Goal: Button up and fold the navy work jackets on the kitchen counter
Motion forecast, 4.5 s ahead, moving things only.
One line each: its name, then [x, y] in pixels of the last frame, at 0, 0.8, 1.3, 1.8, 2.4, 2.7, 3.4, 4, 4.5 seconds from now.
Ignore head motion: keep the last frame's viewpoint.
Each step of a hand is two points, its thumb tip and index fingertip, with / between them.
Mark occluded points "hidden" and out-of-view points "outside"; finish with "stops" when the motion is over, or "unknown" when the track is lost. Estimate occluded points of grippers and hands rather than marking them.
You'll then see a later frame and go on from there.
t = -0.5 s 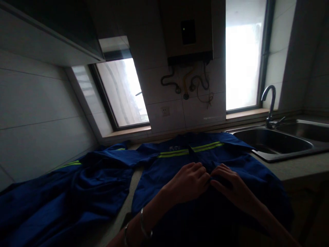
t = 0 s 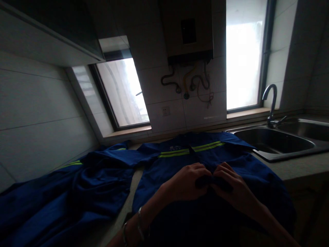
left hand: [207, 188]/[214, 180] [208, 175]/[204, 175] [205, 172]/[207, 173] [210, 178]/[208, 175] [207, 171]/[208, 173] [206, 174]/[208, 173] [206, 170]/[210, 167] [207, 171]/[208, 169] [206, 173]/[205, 178]
right hand: [213, 184]/[213, 183] [212, 177]/[214, 166] [211, 173]/[210, 171] [213, 176]/[214, 176] [211, 175]/[214, 175] [211, 177]/[213, 176] [211, 172]/[209, 173] [210, 175]/[208, 172] [212, 176]/[211, 174]

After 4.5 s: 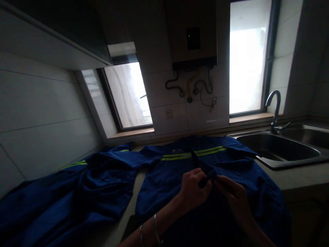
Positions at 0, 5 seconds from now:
navy work jacket with neon yellow stripes: [209, 193] [83, 186]
left hand: [210, 180]/[208, 184] [136, 146]/[130, 136]

